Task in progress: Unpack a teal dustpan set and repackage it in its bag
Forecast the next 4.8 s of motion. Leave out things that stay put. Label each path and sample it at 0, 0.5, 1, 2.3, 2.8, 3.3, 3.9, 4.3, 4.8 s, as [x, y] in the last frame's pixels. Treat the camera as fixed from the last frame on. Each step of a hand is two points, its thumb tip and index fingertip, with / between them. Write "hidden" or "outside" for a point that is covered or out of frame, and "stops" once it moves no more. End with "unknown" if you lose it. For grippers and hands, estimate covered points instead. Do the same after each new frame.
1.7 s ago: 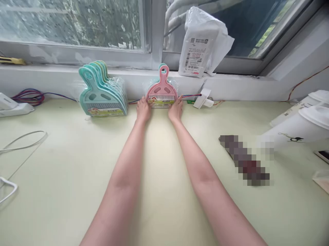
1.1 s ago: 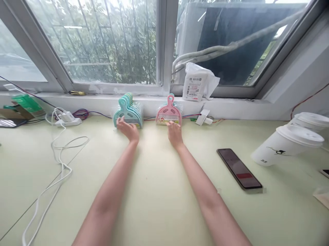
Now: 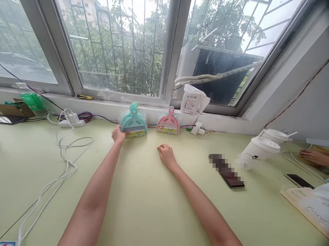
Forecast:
teal dustpan: [134, 124] [158, 140] [160, 145] [164, 162] [167, 151] [160, 153] [175, 156] [158, 148] [155, 160]
small teal hand brush: [134, 122] [157, 137] [159, 143] [162, 161] [165, 149] [159, 152] [172, 160] [184, 157] [191, 166]
clear plastic bag: [134, 124] [160, 144] [164, 152] [140, 173] [120, 176] stops
colorful paper label: [136, 134] [165, 150] [167, 157] [175, 168] [177, 161] [198, 154] [207, 155] stops
left hand: [128, 131]/[123, 129] [158, 150]/[152, 144] [163, 160]/[158, 151] [134, 153]/[132, 152] [160, 152]/[160, 150] [152, 149]/[154, 152] [175, 162]/[173, 154] [152, 151]/[152, 144] [150, 156]/[148, 155]
right hand: [161, 150]/[157, 149] [168, 164]/[164, 159] [174, 159]/[173, 161] [178, 168]/[179, 160] [178, 161]/[180, 157] [194, 156]/[194, 157] [177, 159]/[178, 159] [197, 154]/[193, 158] [193, 164]/[198, 162]

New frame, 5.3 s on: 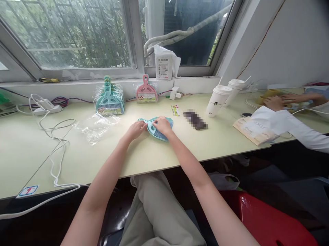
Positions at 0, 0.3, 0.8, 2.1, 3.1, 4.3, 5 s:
teal dustpan: [160, 128] [158, 127] [158, 128] [129, 117] [140, 118] [137, 117] [146, 117]
small teal hand brush: [157, 128] [156, 127] [156, 128] [129, 117] [139, 116] [135, 115] [144, 115]
colorful paper label: [175, 110] [175, 110] [175, 110] [152, 123] [145, 118] [144, 119] [149, 120]
left hand: [146, 126]/[147, 130] [143, 127]/[147, 120] [143, 129]/[148, 129] [123, 115]/[123, 115] [140, 117]/[139, 115] unknown
right hand: [154, 123]/[154, 125] [152, 127]/[152, 124] [150, 128]/[151, 127] [158, 124]/[151, 126] [144, 121]/[150, 111] [140, 124]/[144, 117] [150, 119]/[151, 119]

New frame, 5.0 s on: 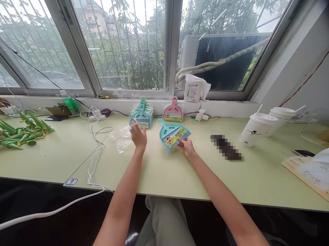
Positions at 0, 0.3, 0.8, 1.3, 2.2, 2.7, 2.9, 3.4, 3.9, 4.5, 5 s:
teal dustpan: [173, 134] [172, 137] [171, 137] [174, 139] [171, 133] [172, 132] [172, 132] [176, 128] [177, 126] [173, 125] [171, 127]
small teal hand brush: [171, 132] [170, 135] [168, 135] [172, 138] [169, 130] [170, 129] [170, 129] [175, 125] [176, 124] [172, 123] [169, 125]
clear plastic bag: [122, 139] [129, 140] [141, 124] [149, 138] [164, 124] [169, 125] [169, 125] [176, 124] [177, 125] [174, 124] [172, 127]
left hand: [145, 129]/[141, 124] [140, 139]/[142, 137] [146, 136]/[150, 127] [150, 137]/[154, 129] [160, 128]/[158, 124] [164, 131]/[162, 126] [163, 130]/[161, 125] [173, 135]/[172, 132] [172, 135]/[170, 130] [170, 135]/[167, 128] [147, 124]/[161, 124]
right hand: [177, 137]/[178, 137] [177, 138]/[178, 137] [178, 137]/[178, 136] [179, 139]/[179, 137] [176, 135]/[177, 134] [176, 135]/[178, 135] [175, 135]/[177, 134] [180, 135]/[181, 133] [186, 133]/[187, 132] [181, 132]/[182, 131] [176, 136]/[177, 133]

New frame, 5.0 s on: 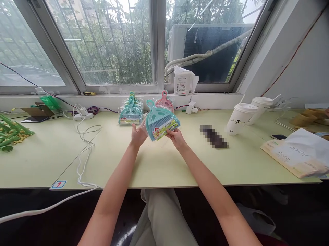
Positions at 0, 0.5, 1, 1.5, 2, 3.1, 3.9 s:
teal dustpan: [160, 122] [156, 125] [163, 122] [164, 121] [156, 125] [170, 123] [164, 119]
small teal hand brush: [159, 119] [155, 123] [162, 120] [163, 120] [155, 123] [171, 121] [164, 117]
clear plastic bag: [160, 121] [156, 125] [163, 122] [164, 121] [156, 125] [170, 123] [164, 119]
colorful paper label: [164, 128] [161, 131] [166, 127] [166, 129] [158, 130] [170, 130] [164, 126]
left hand: [136, 120]/[151, 119] [147, 122]/[158, 122] [160, 130]/[158, 123] [160, 132]/[157, 125] [150, 132]/[151, 128] [163, 139]/[161, 129] [154, 126]/[154, 125]
right hand: [165, 129]/[167, 127] [163, 130]/[164, 129] [167, 129]/[169, 127] [166, 131]/[168, 129] [170, 131]/[166, 127] [178, 130]/[183, 128] [174, 126]/[175, 125]

